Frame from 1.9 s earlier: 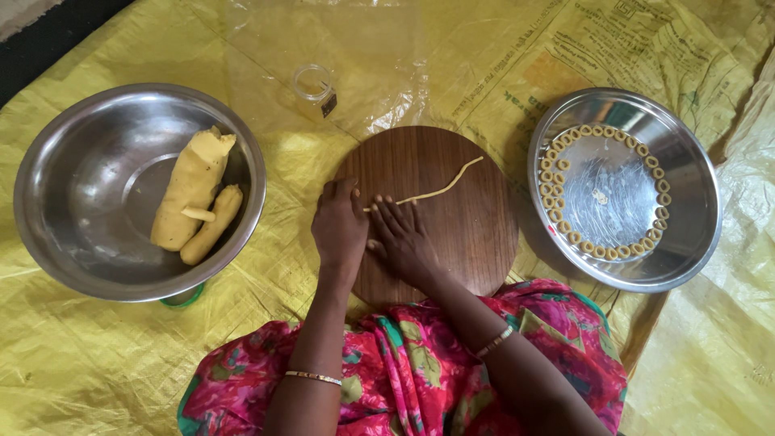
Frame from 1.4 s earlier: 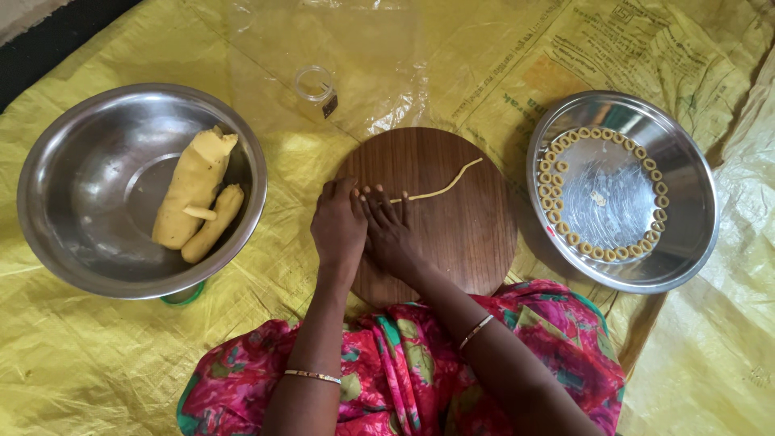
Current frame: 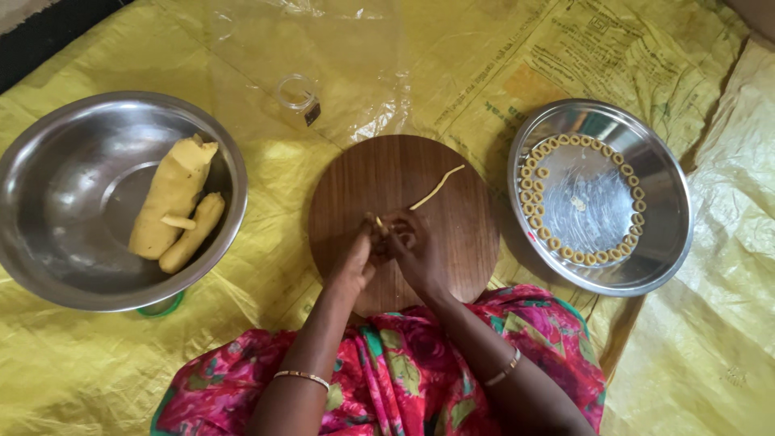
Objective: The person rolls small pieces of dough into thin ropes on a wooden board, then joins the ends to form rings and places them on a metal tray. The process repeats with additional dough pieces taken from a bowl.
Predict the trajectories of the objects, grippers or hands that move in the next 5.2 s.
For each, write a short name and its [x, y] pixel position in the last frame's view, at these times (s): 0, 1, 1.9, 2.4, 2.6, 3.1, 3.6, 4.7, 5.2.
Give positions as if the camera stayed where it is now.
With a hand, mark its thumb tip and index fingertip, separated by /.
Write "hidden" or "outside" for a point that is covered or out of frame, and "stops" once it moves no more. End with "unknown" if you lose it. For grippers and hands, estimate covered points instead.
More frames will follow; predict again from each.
thin dough rope: [430, 195] [429, 205] [438, 203] [436, 208] [442, 202] [442, 202] [442, 202] [442, 202] [447, 191]
small dough ring: hidden hidden hidden [387, 227] [395, 232] [399, 238] [399, 238] [374, 226] [369, 232]
left hand: [378, 221]/[385, 225] [386, 221]/[390, 221] [391, 230]/[395, 219] [383, 220]/[381, 216] [392, 223]/[392, 222] [398, 233]/[395, 226] [392, 228]/[393, 225] [371, 219]/[372, 214] [363, 230]/[364, 228]
right hand: [389, 232]/[391, 215] [406, 236]/[401, 227] [405, 236]/[400, 226] [403, 235]/[403, 225] [404, 231]/[401, 225] [411, 230]/[408, 224] [411, 231]/[407, 224] [390, 242]/[387, 227] [420, 215]/[419, 207]

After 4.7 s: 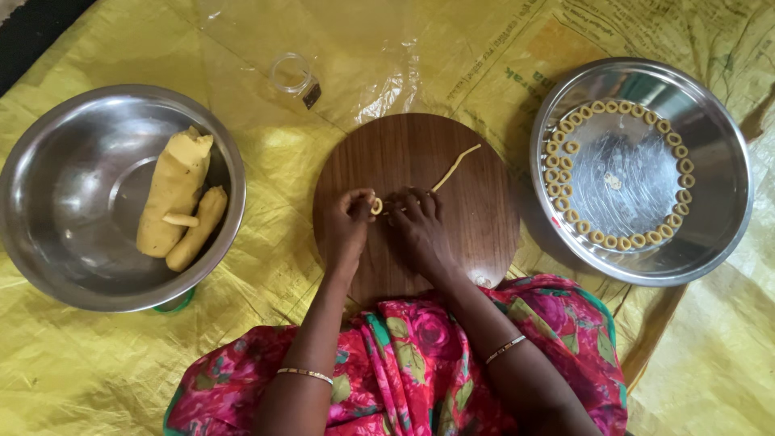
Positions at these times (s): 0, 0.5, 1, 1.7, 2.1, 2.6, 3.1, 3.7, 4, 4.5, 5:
thin dough rope: [443, 180] [451, 167] [422, 188] [426, 188] [433, 187] [437, 189] stops
small dough ring: hidden hidden hidden hidden hidden hidden [387, 201] [399, 209] [400, 209] [395, 204] [404, 202]
left hand: [372, 199]/[373, 193] [364, 211]/[365, 208] [388, 203]/[391, 211] [390, 200]/[396, 199] [396, 203]/[397, 202] [398, 214]/[399, 202] [383, 198]/[379, 190] [392, 203]/[393, 200] [389, 199]/[393, 199] [387, 198]/[389, 193] [392, 196]/[398, 203]
right hand: [391, 224]/[388, 207] [421, 194]/[419, 186] [397, 226]/[399, 212] [409, 209]/[404, 201] [415, 206]/[410, 197] [408, 214]/[408, 200] [402, 217]/[402, 203] [413, 205]/[410, 197] [415, 203]/[411, 194] stops

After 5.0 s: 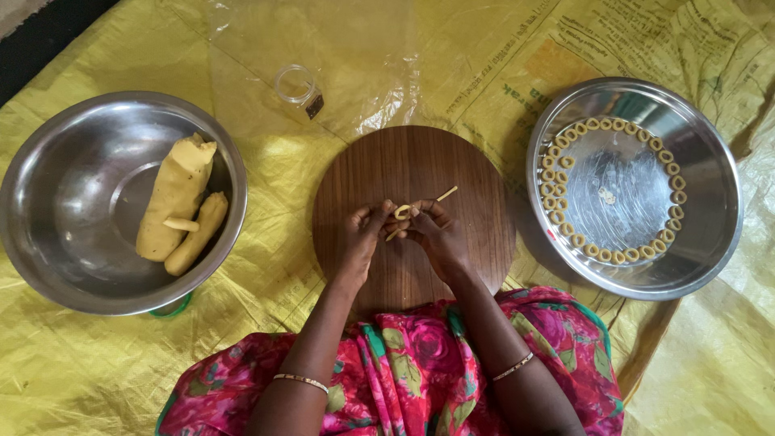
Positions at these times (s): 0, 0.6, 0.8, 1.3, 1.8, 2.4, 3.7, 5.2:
thin dough rope: [438, 199] [438, 199] [425, 207] [397, 207] [394, 218] [398, 207] [456, 200] [456, 200]
small dough ring: [402, 212] [376, 203] [365, 212] stops
left hand: [390, 205]/[396, 213] [374, 204]/[372, 203] [362, 196]/[353, 192] [384, 204]/[389, 215] [390, 205]/[395, 201] [396, 212]/[395, 205] [390, 207]/[392, 207] [390, 207]/[402, 213]
right hand: [416, 210]/[409, 209] [404, 226]/[402, 217] [395, 239]/[389, 229] [394, 238]/[395, 225] [411, 218]/[408, 212] [419, 218]/[413, 201] [413, 216]/[412, 200] [418, 211]/[409, 204]

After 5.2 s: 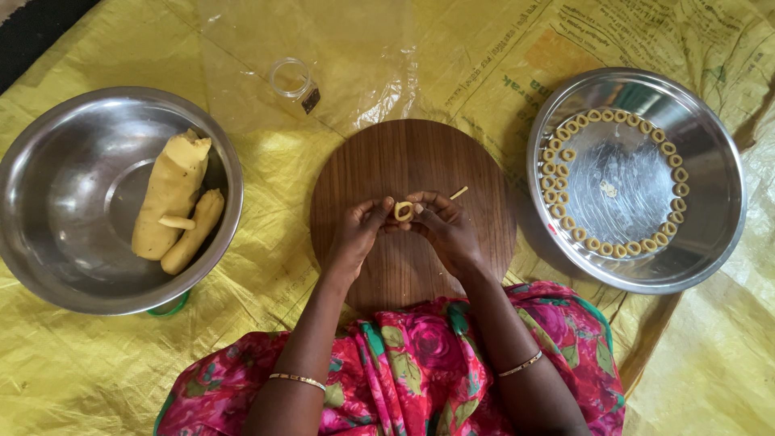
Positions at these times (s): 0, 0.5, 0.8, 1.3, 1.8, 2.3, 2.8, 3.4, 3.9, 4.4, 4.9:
thin dough rope: [457, 195] [457, 195] [457, 195] [457, 195] [436, 205] [410, 208] [400, 216] [399, 219] [400, 216] hidden hidden
small dough ring: [403, 211] [402, 211] [404, 211] [402, 210] [404, 192] stops
left hand: [389, 202]/[401, 209] [397, 208]/[397, 209] [398, 211]/[402, 214] [398, 210]/[404, 212] [376, 199]/[376, 190] [390, 210]/[401, 215] [391, 203]/[395, 200] [397, 208]/[400, 208] [403, 213]/[399, 204] [388, 200]/[388, 197] [392, 205]/[393, 202]
right hand: [418, 206]/[409, 199] [414, 206]/[407, 196] [422, 204]/[411, 195] [416, 206]/[411, 193] [450, 200]/[446, 186] [416, 210]/[418, 200] [417, 210]/[409, 206] [407, 215]/[404, 208] [407, 215]/[403, 203] [425, 206]/[417, 195] [406, 215]/[405, 202]

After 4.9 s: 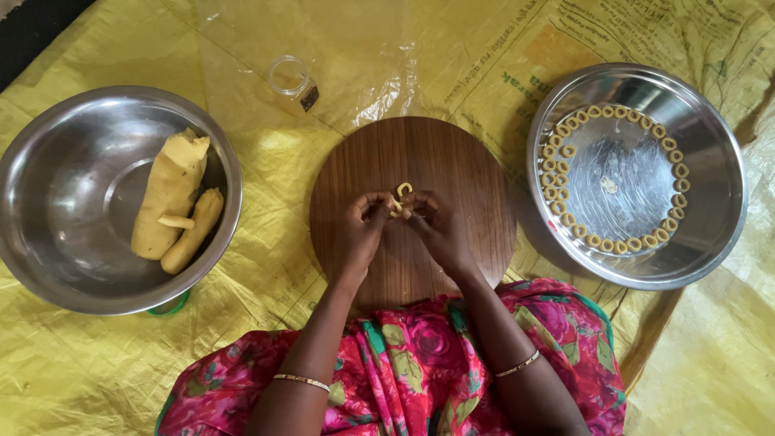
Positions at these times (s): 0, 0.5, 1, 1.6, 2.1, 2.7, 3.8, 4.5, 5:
right hand: [405, 213]/[404, 200] [409, 209]/[407, 199] [413, 207]/[408, 199] [415, 207]/[411, 197] [416, 205]/[411, 197] [415, 206]/[409, 197] [415, 204]/[407, 200] [416, 203]/[407, 197] [489, 203]/[498, 183]

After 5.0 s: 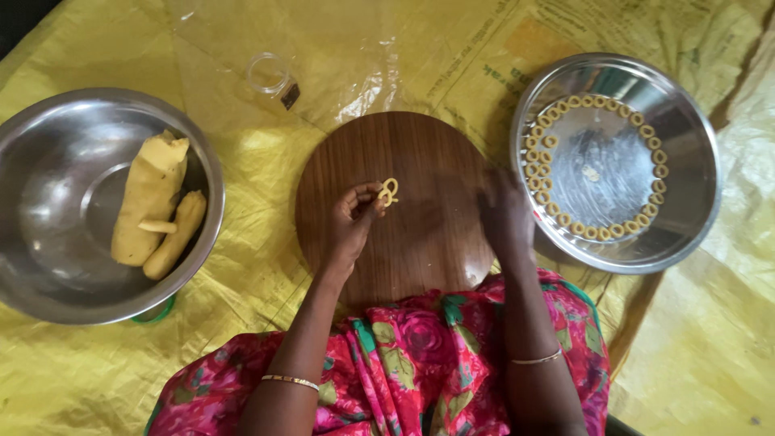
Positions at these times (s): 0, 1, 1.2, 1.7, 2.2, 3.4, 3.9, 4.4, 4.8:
small dough ring: [385, 196] [389, 202] [390, 203] [393, 203] [398, 205] [530, 183] [529, 186] stops
steel tray of dough rings: [615, 163] [587, 178] stops
left hand: [383, 199]/[382, 186] [385, 204]/[387, 192] [386, 206]/[387, 194] [389, 205]/[391, 195] [390, 209]/[393, 195] [385, 214]/[391, 193] stops
right hand: [480, 195]/[489, 175] [545, 186]/[541, 179] [539, 189]/[528, 184] [535, 196]/[525, 190] [431, 202]/[422, 191] [529, 187]/[530, 183] [529, 188]/[528, 182] [533, 188]/[528, 183] [534, 185]/[525, 182]

